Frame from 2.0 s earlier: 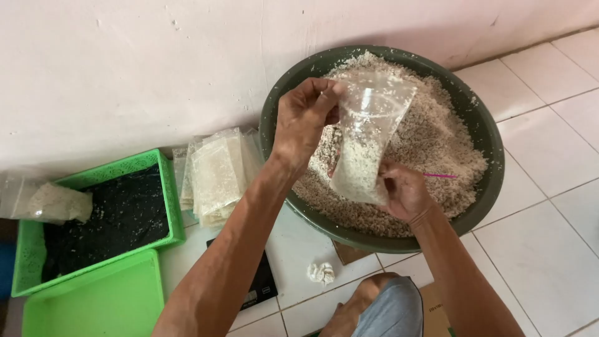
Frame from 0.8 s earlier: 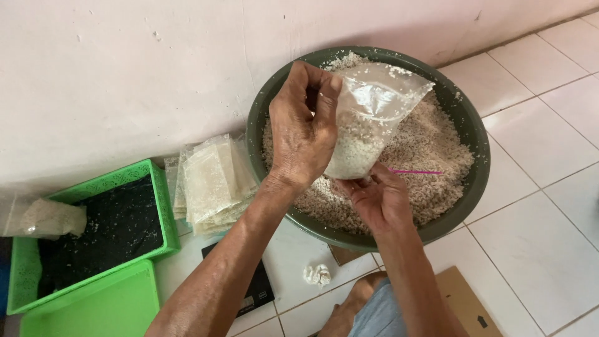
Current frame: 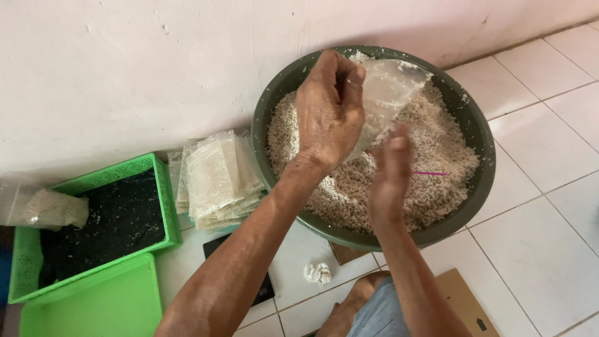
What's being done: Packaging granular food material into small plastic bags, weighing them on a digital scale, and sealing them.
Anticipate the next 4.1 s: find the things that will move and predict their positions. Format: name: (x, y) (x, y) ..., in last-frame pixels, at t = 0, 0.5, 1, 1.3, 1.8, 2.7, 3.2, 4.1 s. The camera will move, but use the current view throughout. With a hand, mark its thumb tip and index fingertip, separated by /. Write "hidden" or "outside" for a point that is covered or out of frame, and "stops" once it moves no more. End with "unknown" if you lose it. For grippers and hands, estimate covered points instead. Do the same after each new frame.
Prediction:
clear plastic zip bag: (379, 103) (357, 112) (249, 183) (231, 222) (227, 244) (234, 241) stops
left hand: (356, 72)/(354, 78) (329, 74)/(323, 84) (191, 171)/(186, 179) (182, 225)/(186, 229) (190, 245)/(196, 248) (174, 261)/(177, 262) (177, 287)/(172, 291) (194, 286)/(191, 288)
right hand: (392, 146)/(402, 123) (349, 154)/(371, 107) (244, 227)/(252, 177) (227, 246)/(232, 211) (226, 253)/(231, 232) (259, 256)/(267, 225) (298, 248)/(304, 232) (294, 254)/(298, 241)

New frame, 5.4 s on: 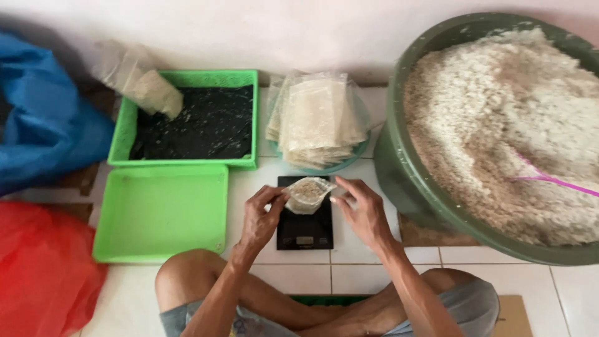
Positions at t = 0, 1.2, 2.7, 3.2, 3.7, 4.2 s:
pink plastic scoop: (544, 177) (574, 147) (359, 182) (347, 184) (333, 187) (375, 177)
left hand: (287, 195)/(290, 191) (289, 210)/(288, 200) stops
right hand: (333, 199)/(334, 180) (598, 161)/(597, 150) (375, 195)/(371, 185) (366, 188)/(360, 183) (360, 190)/(347, 190) (392, 199)/(391, 188)

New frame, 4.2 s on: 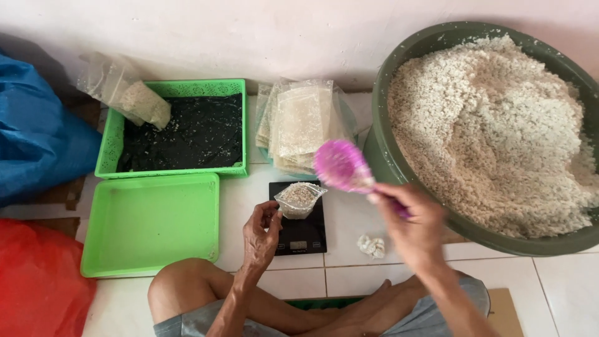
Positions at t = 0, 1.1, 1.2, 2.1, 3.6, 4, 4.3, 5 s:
clear plastic zip bag: (298, 200) (297, 200) (300, 199) (298, 201) (325, 233) (323, 233) (320, 234) (318, 226)
pink plastic scoop: (359, 180) (496, 182) stops
left hand: (280, 214)/(277, 205) (277, 202)/(278, 193) (270, 196)/(273, 186) (264, 188)/(272, 191) (314, 221)/(313, 210) (305, 219)/(309, 221) (305, 218)/(309, 217) (296, 217)/(297, 212)
right hand: (376, 200)/(375, 190) (345, 204)/(336, 194) (351, 190)/(351, 174) (325, 190)/(321, 191) (336, 213)/(334, 214) (332, 219)/(336, 214) (332, 223)/(322, 215) (336, 216)/(331, 210)

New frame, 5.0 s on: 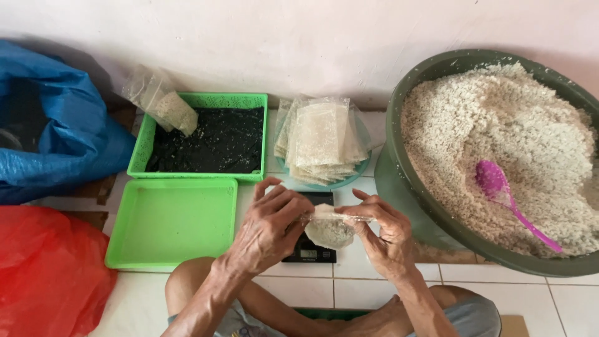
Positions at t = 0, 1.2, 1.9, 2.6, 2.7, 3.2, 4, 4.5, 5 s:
clear plastic zip bag: (329, 228) (323, 233) (317, 240) (296, 228) (292, 227) (283, 234) (177, 134) (171, 103) (185, 99)
left hand: (309, 219)/(310, 215) (314, 226)/(314, 221) (309, 233)/(310, 226) (303, 263)/(284, 211) (304, 261)/(290, 220) (300, 260)/(295, 236) (200, 152)/(183, 149) (193, 119)/(179, 126) (201, 115)/(186, 116)
right hand: (347, 221)/(342, 215) (329, 226)/(329, 222) (324, 229)/(326, 226) (321, 213)/(320, 209) (315, 211)/(315, 206) (302, 221)/(300, 214) (348, 257)/(342, 225) (350, 267)/(343, 231) (353, 270)/(347, 244)

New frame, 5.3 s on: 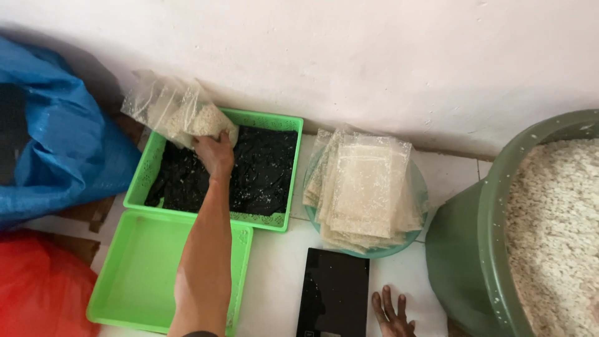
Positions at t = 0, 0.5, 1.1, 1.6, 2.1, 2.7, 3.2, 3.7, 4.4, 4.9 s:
clear plastic zip bag: (364, 189) (364, 189) (364, 189) (364, 189) (363, 199) outside outside outside outside outside
left hand: (225, 131)/(201, 131) (248, 156)/(247, 132) (251, 147)/(238, 125) (401, 171)/(356, 142) (391, 160)/(345, 123) outside/(403, 307) outside outside outside outside
right hand: (393, 312)/(375, 294) (376, 325)/(371, 296) (376, 326)/(370, 297) outside/(372, 292) outside/(372, 290) (375, 318)/(382, 287) outside outside outside outside

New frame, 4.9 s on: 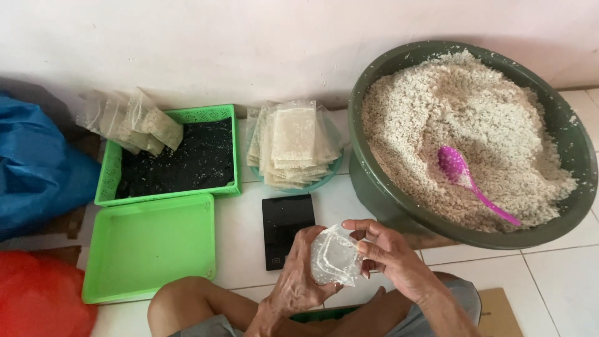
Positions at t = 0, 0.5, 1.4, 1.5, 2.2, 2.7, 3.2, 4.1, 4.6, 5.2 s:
pink plastic scoop: (466, 181) (466, 181) (489, 179) (502, 186) (436, 196) (469, 177) (544, 120) (502, 110) (484, 109) (506, 125)
clear plastic zip bag: (335, 256) (326, 231) (328, 208) (330, 208) (351, 168) (411, 114) (433, 137) (427, 131) (427, 132) (415, 125)
left hand: (341, 282)/(325, 230) (348, 256)/(324, 203) (357, 239)/(333, 181) (357, 240)/(331, 182) (390, 201)/(363, 132) (446, 156)/(419, 83) (451, 170)/(434, 109) (432, 157)/(427, 108) (438, 161)/(416, 109) (440, 148)/(412, 104)
right hand: (356, 246)/(343, 229) (399, 234)/(390, 212) (512, 186)/(508, 185) (535, 193)/(527, 190) (452, 199)/(440, 196) (500, 185)/(492, 182) outside/(586, 122) (563, 107)/(551, 129) (538, 111)/(529, 106) (549, 134)/(541, 143)

